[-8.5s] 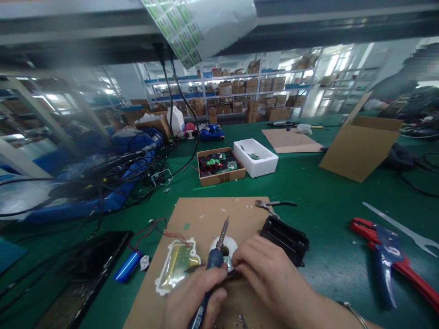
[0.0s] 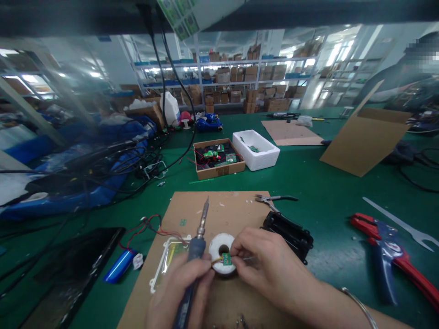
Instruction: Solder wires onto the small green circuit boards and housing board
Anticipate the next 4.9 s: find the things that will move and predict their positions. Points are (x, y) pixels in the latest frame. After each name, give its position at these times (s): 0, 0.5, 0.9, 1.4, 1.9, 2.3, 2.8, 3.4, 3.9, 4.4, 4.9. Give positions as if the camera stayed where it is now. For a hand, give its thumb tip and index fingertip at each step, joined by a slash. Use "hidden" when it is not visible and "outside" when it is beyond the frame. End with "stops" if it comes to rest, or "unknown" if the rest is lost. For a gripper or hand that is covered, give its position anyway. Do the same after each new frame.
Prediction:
blue-handled soldering iron: (195, 251) (202, 252) (203, 252) (203, 252) (204, 252) (204, 251) outside hidden outside outside hidden
white housing board assembly with wired battery and black case: (170, 260) (170, 260) (170, 260) (170, 260) (170, 260) (170, 260) (170, 260) (170, 260) (170, 260) (170, 260) (231, 259)
small green circuit board: (226, 259) (224, 262) (223, 263) (224, 263) (224, 264) (225, 263) (229, 268) (229, 268) (229, 268) (229, 268) hidden
left hand: (207, 272)/(214, 262) (214, 266)/(220, 265) stops
right hand: (239, 259)/(234, 262) (243, 260)/(235, 267) (238, 258)/(235, 267) (240, 259)/(234, 267) (244, 249)/(234, 262) (254, 252)/(234, 259) (260, 232)/(240, 220) (264, 231)/(244, 223) (265, 244)/(255, 252) (260, 275)/(273, 281) unknown

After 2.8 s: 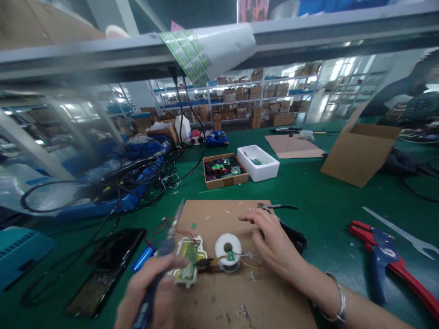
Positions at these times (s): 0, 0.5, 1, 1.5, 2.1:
blue-handled soldering iron: (122, 277) outside (12, 292) (40, 278) hidden
white housing board assembly with wired battery and black case: (188, 260) (188, 260) (188, 260) (188, 260) (230, 237)
right hand: (258, 232)/(241, 221) (261, 231)/(245, 223) (261, 241)/(254, 248) (252, 256)/(265, 267) unknown

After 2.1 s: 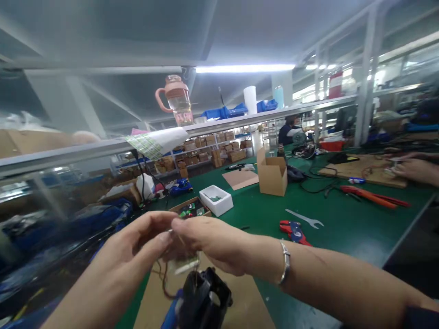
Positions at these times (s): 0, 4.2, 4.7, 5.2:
white housing board assembly with wired battery and black case: (184, 260) (297, 199) stops

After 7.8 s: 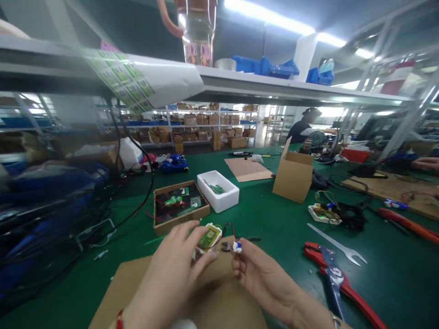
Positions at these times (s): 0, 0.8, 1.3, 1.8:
blue cylindrical battery: (237, 246) (230, 273) (227, 274) (225, 283)
left hand: (213, 260)/(213, 237) (230, 274)/(233, 276) (228, 268)/(223, 294) (224, 264)/(223, 284)
right hand: (243, 241)/(234, 246) (232, 266)/(216, 278) (235, 266)/(227, 299) (232, 270)/(226, 295)

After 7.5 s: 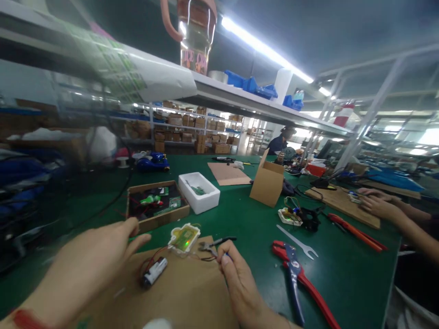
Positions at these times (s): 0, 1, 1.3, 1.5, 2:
white housing board assembly with wired small motor: (185, 238) (185, 238) (184, 239) (188, 242) (199, 291)
right hand: (225, 254)/(220, 267) (199, 284)/(209, 306) (191, 314)/(193, 326) (189, 319)/(202, 319) (207, 273)/(199, 257)

